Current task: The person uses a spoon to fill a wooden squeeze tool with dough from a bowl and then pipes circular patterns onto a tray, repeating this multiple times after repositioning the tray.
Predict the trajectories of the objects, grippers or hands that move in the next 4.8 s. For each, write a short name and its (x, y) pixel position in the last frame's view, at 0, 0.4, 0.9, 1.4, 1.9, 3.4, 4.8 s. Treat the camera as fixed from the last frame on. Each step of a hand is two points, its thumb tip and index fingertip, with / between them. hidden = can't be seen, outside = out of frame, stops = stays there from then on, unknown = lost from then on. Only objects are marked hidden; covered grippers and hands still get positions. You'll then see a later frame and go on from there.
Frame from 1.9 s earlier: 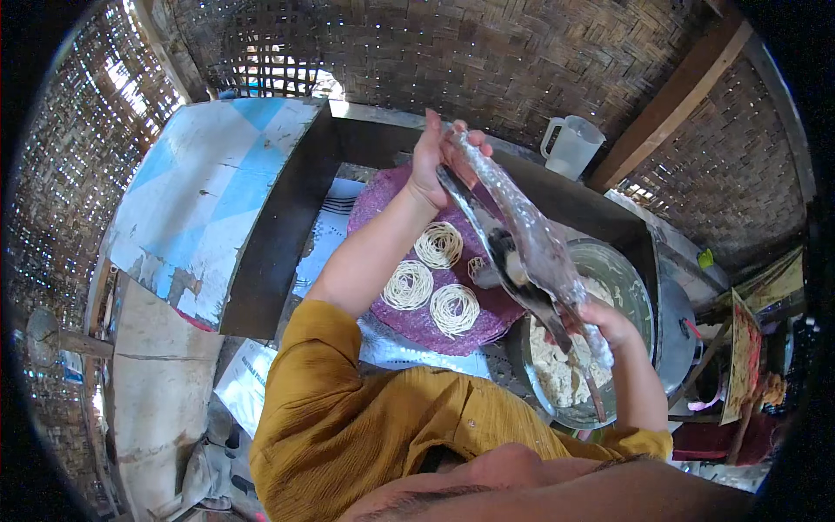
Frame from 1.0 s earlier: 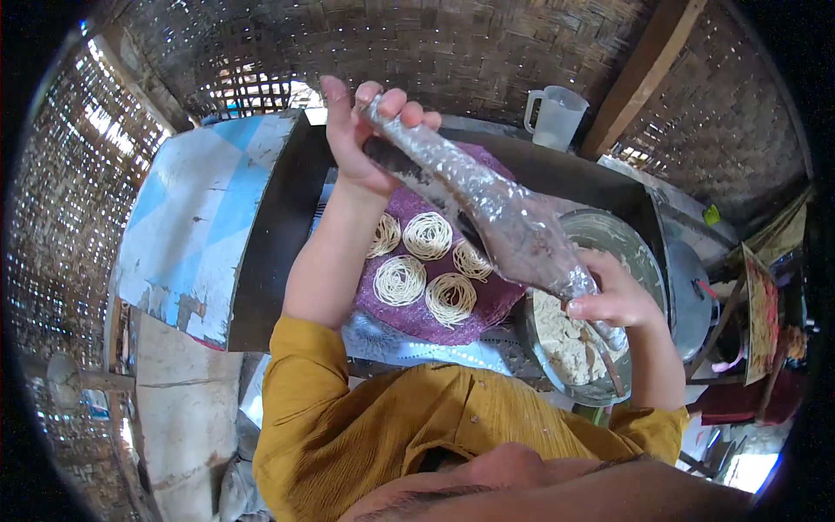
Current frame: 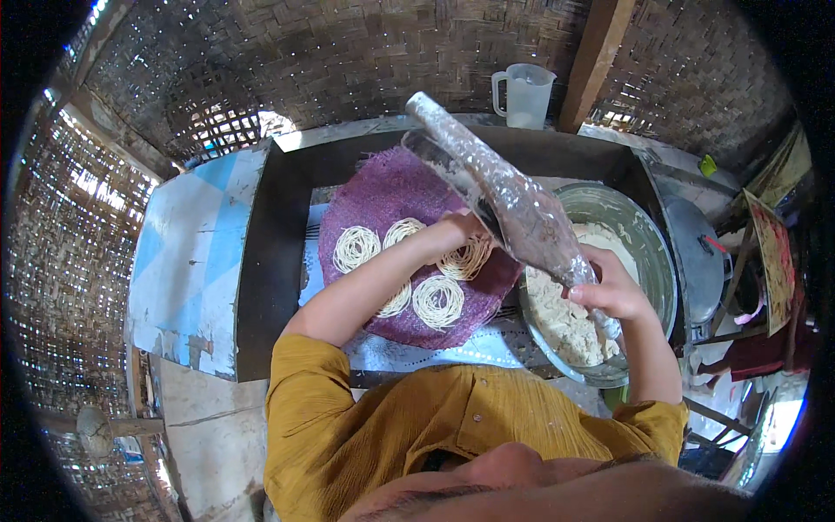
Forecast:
wooden press plunger half with white piston: (524, 219) (561, 197) (604, 189) (575, 234) (509, 260) (475, 294) (473, 201)
dark wooden press half with dough barrel: (480, 206) (521, 198) (568, 203) (537, 248) (471, 295) (431, 300) (455, 223)
left hand: (487, 215)/(491, 219) (445, 234)/(438, 193) (396, 324)/(340, 308) (321, 246)/(293, 209) (300, 146)/(386, 92) (313, 192)/(339, 137) (331, 104)/(374, 81)
right hand: (573, 297)/(556, 256) (602, 284)/(577, 254) (624, 278)/(592, 257) (606, 330)/(572, 306) (585, 321)/(540, 316) (562, 366)/(546, 320) (531, 230)/(523, 259)

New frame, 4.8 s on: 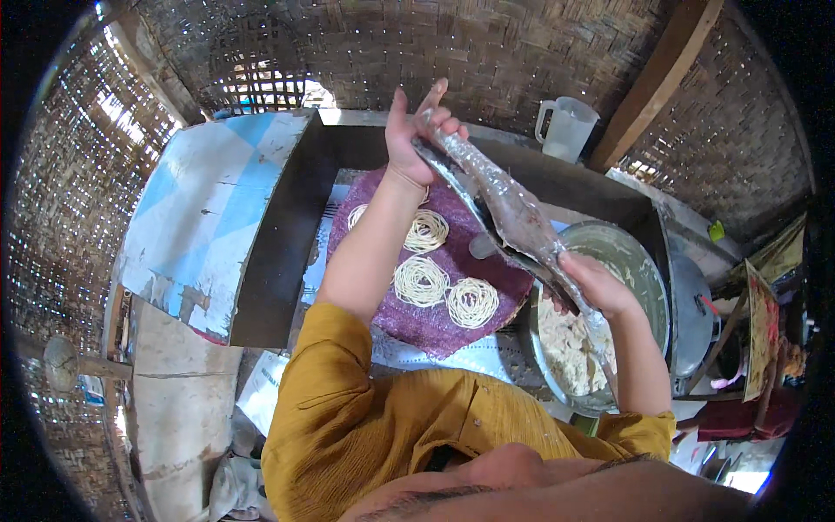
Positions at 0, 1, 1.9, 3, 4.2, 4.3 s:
wooden press plunger half with white piston: (515, 215) (501, 201) (523, 229) (359, 235) (545, 305) (537, 346)
dark wooden press half with dough barrel: (493, 232) (462, 202) (488, 219) (347, 244) (567, 298) (576, 298)
round woven tray with purple mesh: (433, 258) (433, 258) (433, 258) (442, 249) (455, 244) (455, 244)
left hand: (399, 89)/(445, 78) (375, 89)/(388, 59) (509, 207)/(522, 223) (378, 216)/(382, 202) (530, 330)/(529, 316) (534, 338)/(533, 324)
right hand: (561, 254)/(545, 280) (555, 254)/(550, 228) (566, 282)/(559, 268) (539, 235)/(551, 217) (556, 348)/(591, 311) (556, 374)/(572, 354)

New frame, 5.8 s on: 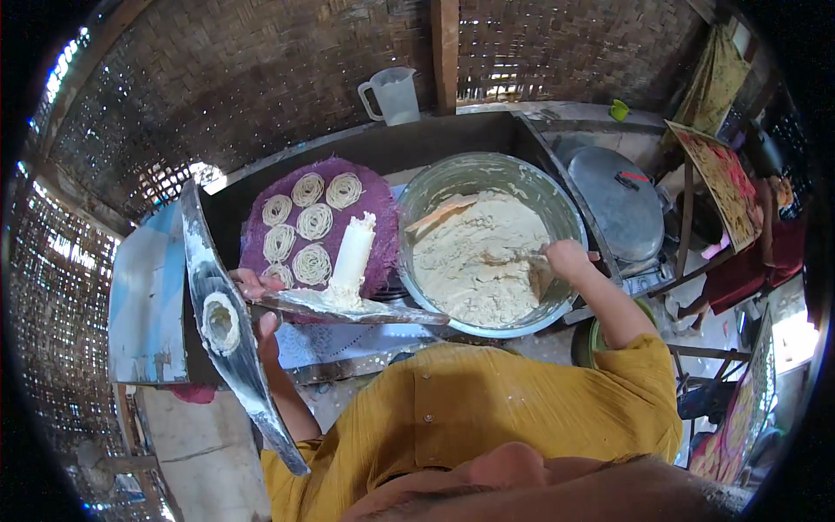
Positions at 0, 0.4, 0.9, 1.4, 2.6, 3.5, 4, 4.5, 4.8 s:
wooden press plunger half with white piston: (346, 304) (347, 315) (366, 316) (357, 326) (396, 294) (393, 293) (388, 279) (389, 293) (386, 290)
dark wooden press half with dough barrel: (224, 324) (260, 326) (306, 306) (303, 316) (410, 232) (410, 225) (366, 204) (404, 225) (398, 219)
metal spoon with wooden handle: (538, 257) (510, 277) (545, 269) (511, 277) (472, 192) (475, 206) (468, 194) (470, 198) (461, 203)
left hand: (276, 322)/(251, 288) (288, 311)/(285, 296) (314, 294)/(319, 279) (313, 302)/(317, 287) (422, 233)/(411, 215) (411, 220)/(395, 213) (383, 201)/(385, 187) (403, 225)/(387, 215) (400, 225)/(385, 216)
right hand: (554, 257)/(552, 255) (526, 283)/(526, 279) (567, 263)/(569, 262) (524, 283)/(522, 280) (505, 196)/(481, 175) (496, 208)/(484, 204) (519, 206)/(521, 188) (515, 194)/(519, 188) (471, 215)/(457, 199)

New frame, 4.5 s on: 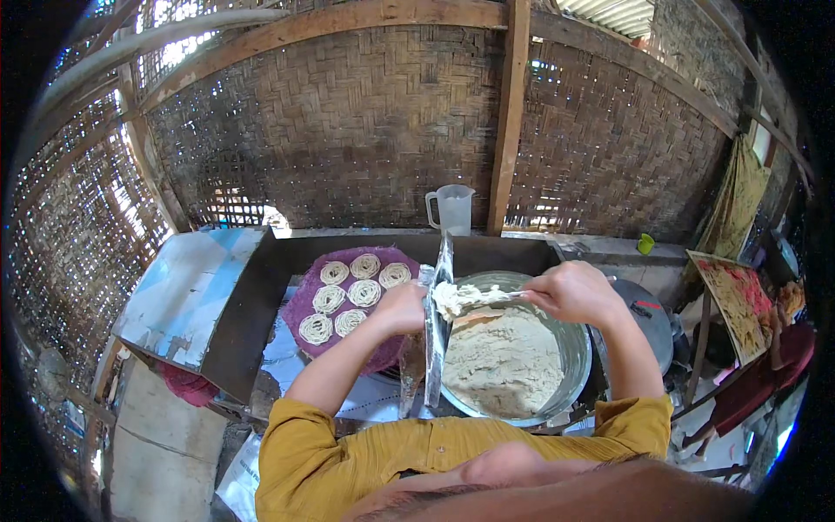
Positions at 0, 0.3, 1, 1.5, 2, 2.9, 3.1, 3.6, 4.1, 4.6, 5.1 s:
wooden press plunger half with white piston: (411, 365) (409, 364) (465, 351) (456, 337) (456, 341) (441, 346) (449, 342) (420, 324) (480, 318) (427, 284) (424, 270)
dark wooden press half with dough barrel: (438, 313) (435, 308) (454, 276) (445, 259) (446, 259) (443, 271) (439, 264) (346, 236) (388, 319) (397, 311) (396, 295)
metal spoon with wooden handle: (496, 298) (488, 298) (493, 292) (499, 312) (504, 319) (525, 294) (515, 292) (517, 389) stops
left hand: (438, 313)/(427, 303) (435, 312)/(425, 303) (462, 270)/(465, 262) (457, 263)/(463, 263) (445, 264)/(451, 261) (456, 288)/(462, 271) (449, 303)/(463, 266) (364, 268)/(380, 249) (398, 343)/(407, 297) (408, 345)/(411, 310) (411, 320)/(406, 280)
right hand: (530, 298)/(535, 295) (494, 308)/(486, 294) (511, 322)/(512, 312) (520, 328)/(528, 315) (518, 334)/(523, 322) (546, 320)/(548, 309) (527, 319)/(531, 309) (532, 356)/(540, 331) (512, 331)/(465, 303) (443, 363)/(445, 305) (456, 351)/(442, 302)

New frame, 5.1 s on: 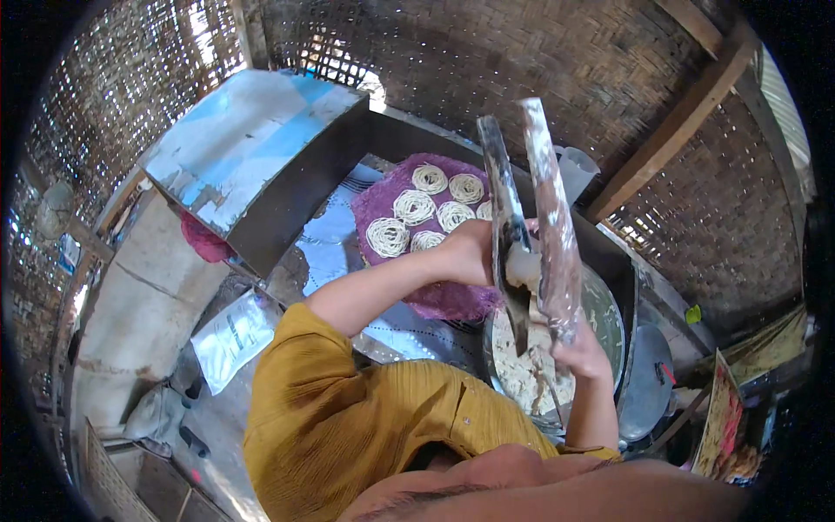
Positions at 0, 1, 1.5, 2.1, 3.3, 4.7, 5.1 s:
wooden press plunger half with white piston: (556, 248) (515, 258) (511, 251) (505, 259) (549, 256) (534, 218) (522, 234)
dark wooden press half with dough barrel: (511, 254) (487, 274) (477, 263) (469, 260) (519, 258) (505, 213) (490, 228)
left hand: (515, 292)/(528, 243) (429, 139)/(457, 157) (405, 121)/(435, 148) (397, 121)/(424, 155) (481, 243)/(483, 224) (460, 113)/(479, 94) (452, 125)/(474, 106)
right hand: (551, 356)/(550, 287) (564, 332)/(529, 325) (565, 358)/(540, 339) (560, 364)/(544, 341) (570, 343)/(551, 322) (570, 286)/(565, 282) (557, 305)/(549, 292)

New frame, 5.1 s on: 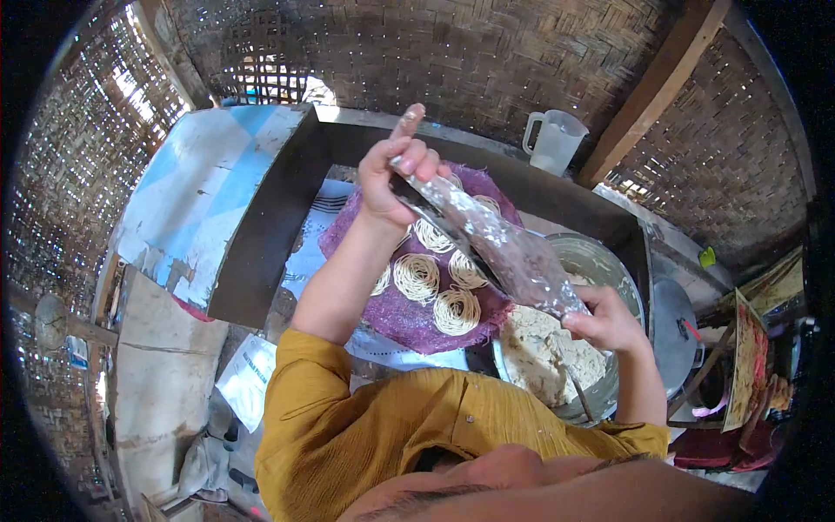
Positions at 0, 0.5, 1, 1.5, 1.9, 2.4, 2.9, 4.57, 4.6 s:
wooden press plunger half with white piston: (511, 254) (521, 244) (560, 231) (470, 243) (294, 329) (335, 362) (340, 312) hidden hidden
dark wooden press half with dough barrel: (472, 254) (487, 244) (530, 222) (435, 225) (304, 341) (344, 372) (330, 326) hidden hidden
round woven tray with purple mesh: (424, 258) (424, 258) (424, 258) (424, 258) (422, 229) (417, 230) (422, 229) (191, 140) (189, 143)
left hand: (398, 139)/(420, 106) (497, 226)/(505, 227) (490, 263)/(489, 245) (447, 243)/(444, 222) (306, 329)/(300, 322) (351, 374)/(338, 363) (337, 332)/(324, 328) (329, 330)/(316, 300) (329, 330)/(316, 301)
right hand: (565, 322)/(554, 300) (568, 323)/(560, 301) (586, 302)/(574, 301) (528, 311)/(506, 275) (521, 254)/(514, 254) (510, 256)/(503, 248) (515, 267)/(511, 234) (223, 142)/(223, 138) (225, 146)/(224, 142)

